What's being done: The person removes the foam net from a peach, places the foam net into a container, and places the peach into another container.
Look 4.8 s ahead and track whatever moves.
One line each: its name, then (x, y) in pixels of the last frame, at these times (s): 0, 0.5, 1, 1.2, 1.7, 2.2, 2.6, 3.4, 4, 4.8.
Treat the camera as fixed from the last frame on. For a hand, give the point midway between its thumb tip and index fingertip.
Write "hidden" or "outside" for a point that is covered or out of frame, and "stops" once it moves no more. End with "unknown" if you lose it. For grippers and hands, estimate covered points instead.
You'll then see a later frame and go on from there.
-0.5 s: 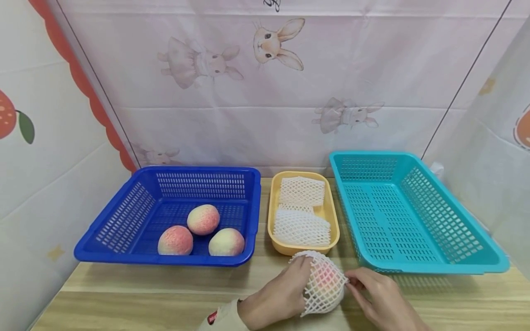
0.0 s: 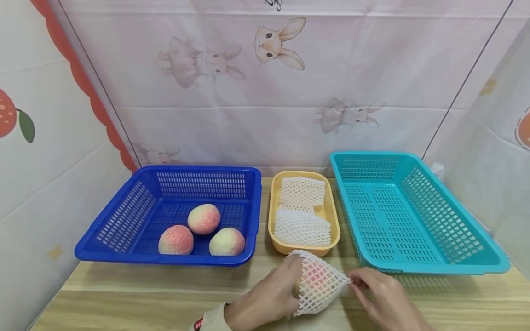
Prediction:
yellow-pink peach: (312, 284) (297, 279) (282, 272) (274, 267) (240, 234) (215, 230) (192, 228) (148, 224) (140, 225) (142, 232)
white foam net: (319, 282) (325, 282) (324, 280) (321, 283) (320, 255) (323, 209) (314, 200) (306, 207) (309, 211) (305, 208)
left hand: (295, 283) (301, 278) (283, 270) (272, 265) (237, 234) (214, 228) (191, 227) (148, 222) (136, 223) (131, 226)
right hand: (341, 280) (350, 282) (353, 287) (352, 287) (354, 260) (349, 225) (332, 209) (302, 218) (304, 233) (310, 216)

